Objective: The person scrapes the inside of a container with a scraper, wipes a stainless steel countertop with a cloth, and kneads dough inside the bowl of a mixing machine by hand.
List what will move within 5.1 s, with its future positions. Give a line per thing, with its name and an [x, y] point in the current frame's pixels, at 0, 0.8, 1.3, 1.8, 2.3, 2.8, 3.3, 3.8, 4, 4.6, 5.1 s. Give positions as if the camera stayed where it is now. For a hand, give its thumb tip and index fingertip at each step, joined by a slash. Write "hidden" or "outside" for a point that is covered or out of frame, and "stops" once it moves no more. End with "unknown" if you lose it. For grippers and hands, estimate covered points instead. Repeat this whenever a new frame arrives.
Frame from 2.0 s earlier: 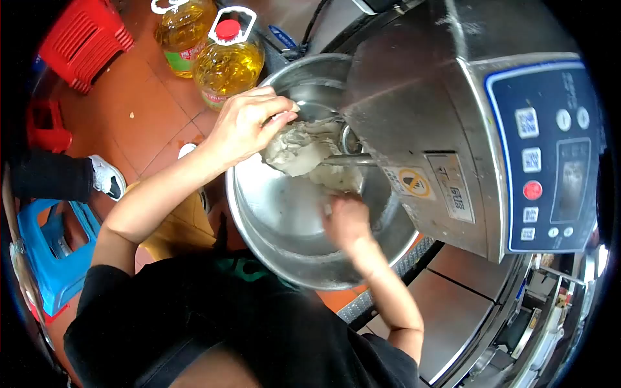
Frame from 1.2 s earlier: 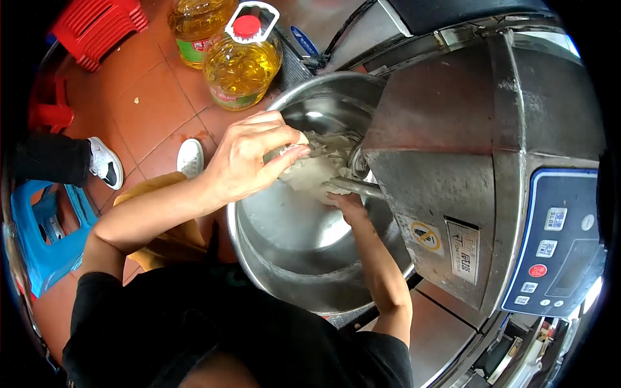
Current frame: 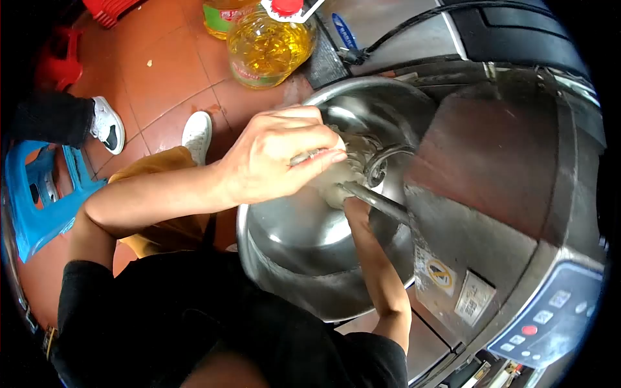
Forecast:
large lump of pale dough: [340, 179] [336, 194] [337, 184] [317, 182] [318, 194] [352, 215] [331, 162] [326, 178] [308, 185] [312, 190] [328, 185]
small white piece of dough: [339, 145] [339, 148] [341, 145] [336, 158] stops
left hand: [334, 158]/[334, 149] [338, 161]/[333, 153] [334, 155]/[335, 146] [328, 168]/[330, 160] [326, 163]/[328, 157] [328, 168]/[326, 160] [322, 166]/[322, 161] [326, 162]/[333, 153] [326, 162]/[332, 155] [329, 166]/[332, 158] [328, 160]/[331, 153]
right hand: [344, 188]/[348, 179] [383, 206]/[380, 203] [357, 204]/[365, 199] [352, 123]/[373, 120] [341, 141]/[363, 135] [292, 186]/[312, 153] [359, 127]/[366, 134] [345, 137]/[359, 136] [314, 149]/[318, 149] [320, 190]/[344, 141] [331, 138]/[339, 133]

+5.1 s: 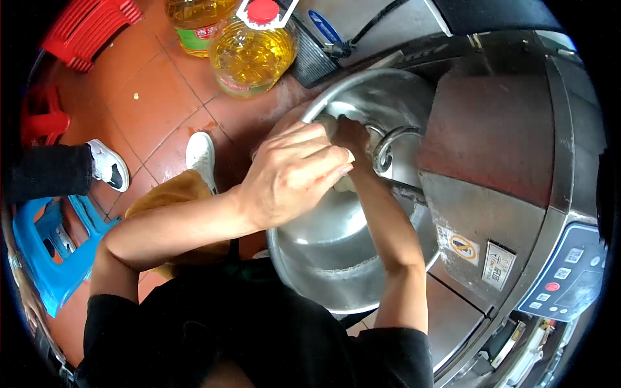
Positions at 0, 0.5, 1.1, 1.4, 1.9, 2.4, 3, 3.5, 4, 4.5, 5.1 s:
large lump of pale dough: [342, 180] [319, 195] [332, 139] [343, 154] [334, 194] [319, 143] [348, 177] [341, 195] [332, 145] hidden hidden
small white piece of dough: [349, 156] [345, 158] [336, 176] [339, 167] stops
left hand: [341, 162]/[344, 155] [338, 170]/[338, 162] [328, 185]/[333, 179] [330, 177]/[335, 171] [329, 174]/[333, 166] [333, 177]/[338, 167] [332, 173]/[337, 163] [329, 168]/[341, 162] [335, 175]/[348, 162] [335, 178]/[338, 165] [334, 178]/[333, 167]
right hand: [333, 132]/[339, 126] [346, 173]/[334, 142] [344, 144]/[353, 132] [278, 143]/[280, 142] [375, 166]/[363, 125] [335, 124]/[339, 121] [312, 209]/[305, 177] [368, 200]/[383, 185] [337, 134]/[346, 127] [352, 151]/[358, 145] [354, 164]/[361, 155]

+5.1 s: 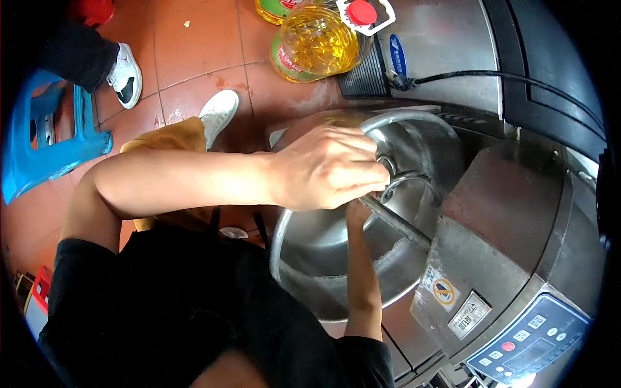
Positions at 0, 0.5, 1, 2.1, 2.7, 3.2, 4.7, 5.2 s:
left hand: [374, 190]/[380, 180] [374, 191]/[371, 181] [375, 192]/[379, 183] [373, 190]/[378, 185] [377, 188]/[366, 180] [375, 191]/[379, 185] [374, 187]/[380, 179] [377, 185]/[381, 181]
right hand: [358, 185]/[367, 180] [362, 187]/[376, 188] [393, 186]/[397, 182] [398, 208]/[397, 201] [395, 188]/[400, 188] [383, 199]/[386, 196] [358, 174]/[368, 165] [359, 227]/[374, 219]

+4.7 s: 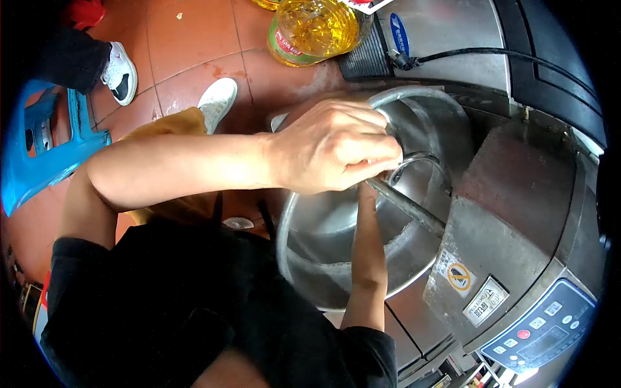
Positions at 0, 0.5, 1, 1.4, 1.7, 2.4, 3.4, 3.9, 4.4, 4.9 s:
large lump of pale dough: hidden [365, 189] [361, 189] [358, 189] [356, 189] [363, 134] [389, 180] [338, 176] stops
right hand: [364, 157]/[373, 148] [368, 211]/[383, 202] [368, 165]/[361, 157] [365, 158]/[374, 155] [347, 206]/[357, 194] [356, 147]/[364, 139] [312, 187]/[325, 155] [363, 186]/[370, 178] [383, 180]/[380, 178] [379, 180]/[378, 180]

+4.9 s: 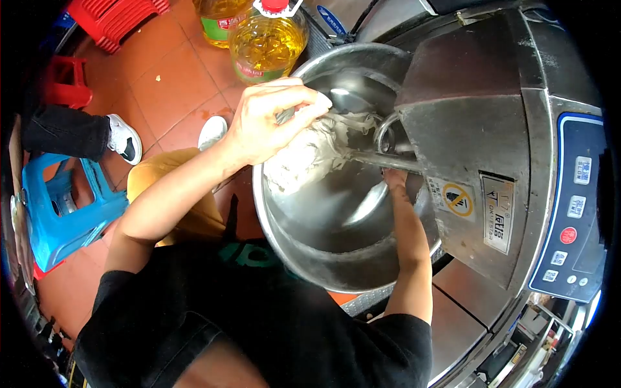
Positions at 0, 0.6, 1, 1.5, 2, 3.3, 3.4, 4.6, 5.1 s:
large lump of pale dough: [309, 153] [299, 153] [310, 154] [310, 154] [310, 154] [310, 154] [309, 159] [342, 123] [334, 123]
right hand: [382, 162]/[383, 163] [320, 160]/[317, 143] [338, 194]/[334, 189] [382, 136]/[386, 138] [391, 171]/[394, 170] [331, 140]/[333, 141] [342, 112]/[346, 113] [352, 109]/[362, 107] [343, 115]/[349, 114]

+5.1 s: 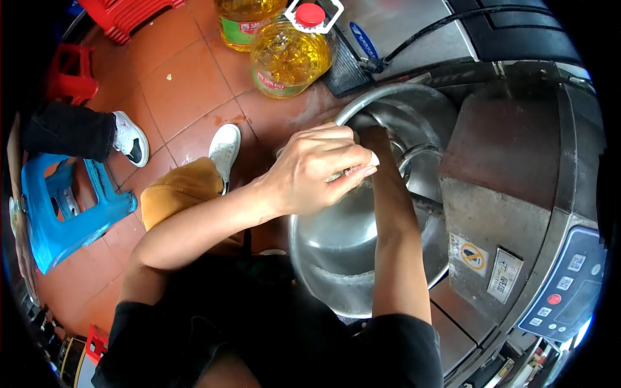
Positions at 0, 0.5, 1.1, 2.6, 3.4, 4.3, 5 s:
large lump of pale dough: [353, 145] [322, 200] [339, 201] hidden hidden hidden hidden
right hand: [362, 136]/[367, 134] [341, 145]/[342, 139] [348, 218]/[347, 210] [380, 152]/[389, 148] stops

